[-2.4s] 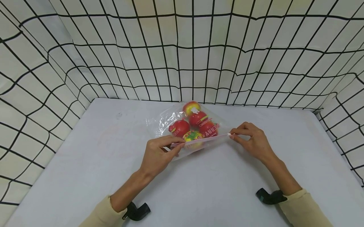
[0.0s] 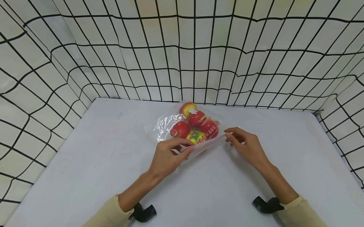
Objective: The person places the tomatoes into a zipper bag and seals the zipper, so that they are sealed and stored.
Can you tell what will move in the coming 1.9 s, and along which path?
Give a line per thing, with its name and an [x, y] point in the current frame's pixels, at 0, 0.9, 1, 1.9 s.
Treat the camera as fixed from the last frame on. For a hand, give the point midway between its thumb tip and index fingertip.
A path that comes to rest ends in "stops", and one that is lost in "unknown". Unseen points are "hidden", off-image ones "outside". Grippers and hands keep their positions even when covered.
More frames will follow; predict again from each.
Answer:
clear zipper bag of tomatoes: [191, 129] [196, 132] [198, 133] [200, 134]

